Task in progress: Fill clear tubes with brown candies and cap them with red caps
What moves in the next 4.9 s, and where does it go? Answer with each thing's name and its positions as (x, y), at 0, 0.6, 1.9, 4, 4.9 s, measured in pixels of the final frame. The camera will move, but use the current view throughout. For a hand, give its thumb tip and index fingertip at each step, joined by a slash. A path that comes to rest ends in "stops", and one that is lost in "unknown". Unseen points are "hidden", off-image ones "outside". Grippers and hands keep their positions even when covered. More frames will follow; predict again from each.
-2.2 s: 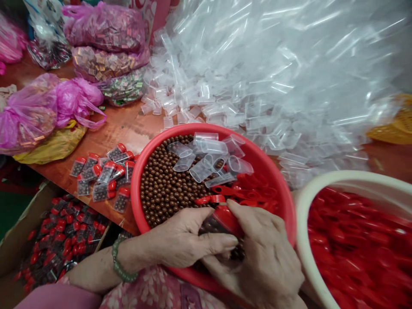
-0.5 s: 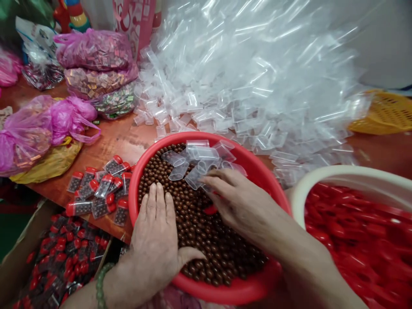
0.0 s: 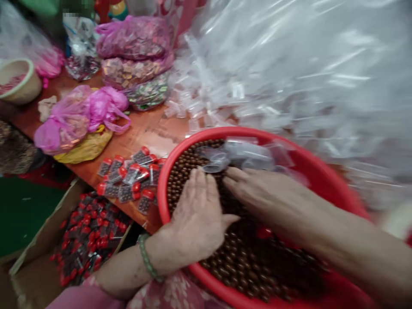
clear plastic tube: (237, 190) (216, 201) (228, 190) (234, 221) (226, 212)
red plastic cap: hidden hidden hidden (270, 221) (243, 227)
left hand: (233, 217)/(209, 177) (227, 212)/(210, 175) (223, 213)/(209, 171) (264, 241)/(246, 215) (254, 235)/(236, 211)
right hand: (236, 186)/(223, 193) (215, 206)/(203, 197) (215, 204)/(208, 197) (294, 226)/(282, 217) (241, 239)/(229, 209)

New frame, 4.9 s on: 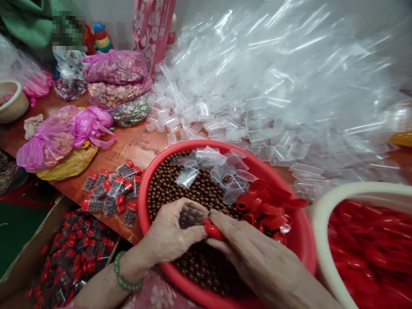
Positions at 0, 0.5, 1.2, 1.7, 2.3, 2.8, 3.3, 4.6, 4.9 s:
clear plastic tube: (192, 216) (193, 218) (203, 232) (202, 230) (204, 225) (212, 231) hidden (90, 206) (90, 206)
red plastic cap: (214, 230) (216, 225) (219, 217) (207, 213) (201, 213) (206, 221) hidden hidden hidden
clear plastic tube: hidden hidden hidden hidden hidden hidden hidden (187, 183) (204, 186)
left hand: (218, 235)/(205, 216) (212, 235)/(207, 216) (217, 244)/(220, 236) (220, 242)/(219, 236) (216, 239)/(213, 235) (224, 254)/(217, 243) (182, 215)/(174, 247) (181, 186)/(181, 189) (194, 193)/(190, 190)
right hand: (215, 242)/(201, 215) (219, 244)/(201, 220) (218, 222)/(215, 218) (205, 215)/(207, 208) (190, 231)/(198, 209) (191, 239)/(195, 209) (186, 251)/(182, 229) (191, 184)/(185, 184) (204, 194)/(192, 186)

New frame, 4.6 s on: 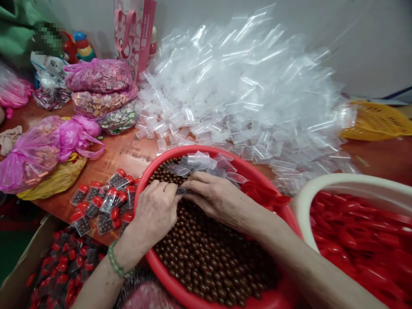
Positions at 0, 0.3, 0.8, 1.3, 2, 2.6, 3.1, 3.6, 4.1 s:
clear plastic tube: (182, 191) (200, 195) (199, 208) (198, 220) (186, 213) (189, 219) (183, 217) (179, 220) (186, 228)
red plastic cap: hidden hidden hidden hidden hidden hidden (210, 219) (206, 229) (217, 236)
left hand: (177, 195)/(177, 197) (191, 202)/(187, 198) (196, 245)/(181, 198) (191, 220)/(198, 201) (197, 216)/(202, 209) (202, 223)/(203, 219) (201, 221)/(197, 210) (205, 230)/(197, 223) (222, 241)/(205, 229)
right hand: (187, 191)/(181, 192) (200, 202)/(188, 194) (186, 211)/(195, 217) (185, 206)/(189, 220) (246, 207)/(229, 202) (242, 205)/(236, 210) (210, 222)/(207, 212) (221, 231)/(206, 218) (209, 242)/(212, 226)

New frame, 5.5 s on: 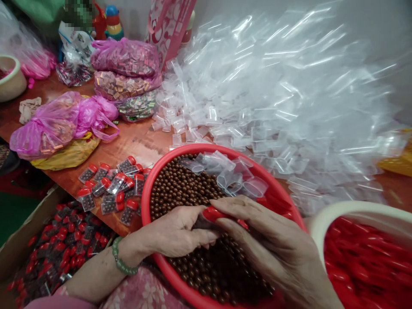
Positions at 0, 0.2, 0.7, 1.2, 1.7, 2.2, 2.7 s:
clear plastic tube: (203, 221) (202, 223) (200, 228) (193, 234) (135, 219) (84, 205) (84, 205)
red plastic cap: (214, 215) (211, 212) (206, 211) (197, 219) (135, 207) (79, 196) (79, 196)
clear plastic tube: hidden hidden hidden hidden hidden (187, 167) (193, 179)
left hand: (222, 240)/(216, 237) (234, 239)/(215, 241) (195, 180)/(223, 238) (194, 217)/(202, 215) (127, 176)/(128, 163) (182, 174)/(186, 166) (182, 187)/(187, 183)
right hand: (218, 218)/(207, 207) (208, 227)/(204, 199) (191, 226)/(200, 195) (197, 234)/(207, 200) (238, 195)/(233, 190) (191, 168)/(188, 166) (193, 182)/(185, 178)

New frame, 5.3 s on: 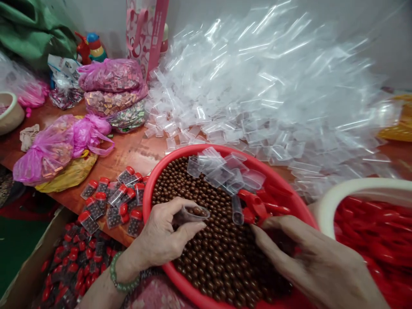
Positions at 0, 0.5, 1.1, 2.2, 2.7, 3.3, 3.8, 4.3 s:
clear plastic tube: (191, 215) (183, 214) (182, 220) (194, 227) (209, 238) (207, 235) (205, 236) (202, 236)
red plastic cap: (263, 222) (209, 216) (215, 237) (216, 241) (225, 227) (226, 225) (210, 225) (204, 225)
left hand: (206, 223)/(203, 214) (206, 220)/(197, 211) (207, 227)/(196, 223) (220, 242)/(206, 231) (227, 255)/(222, 247) (235, 253)/(220, 244) (239, 258)/(230, 254) (231, 252)/(217, 250)
right hand: (252, 230)/(258, 237) (219, 233)/(208, 224) (227, 241)/(226, 231) (218, 253)/(213, 234) (231, 237)/(228, 226) (231, 232)/(226, 224) (210, 230)/(208, 227) (199, 249)/(204, 222)

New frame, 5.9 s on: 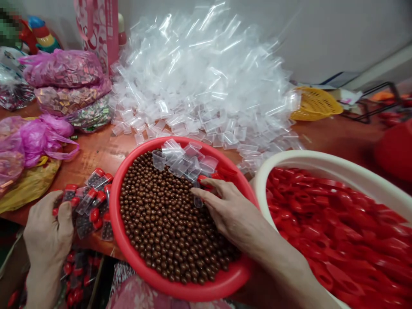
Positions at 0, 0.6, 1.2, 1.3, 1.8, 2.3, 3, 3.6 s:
clear plastic tube: (59, 204) (59, 230) stops
clear plastic tube: (198, 197) (189, 202) (179, 206) (177, 207) (170, 214) (166, 212) (159, 218) (175, 229)
red plastic cap: hidden hidden hidden hidden hidden hidden (221, 206) (199, 214)
left hand: (70, 208)/(69, 188) (154, 218)/(152, 195) (167, 216)/(163, 188) (170, 217)/(160, 186) (174, 220)/(182, 195) (173, 216)/(177, 210) (166, 221)/(174, 216) (193, 235)/(192, 230)
right hand: (211, 199)/(192, 191) (196, 200)/(183, 192) (176, 211)/(159, 210) (170, 215)/(157, 205) (172, 225)/(158, 197) (175, 215)/(184, 214) (231, 211)/(218, 203) (203, 197)/(203, 190)

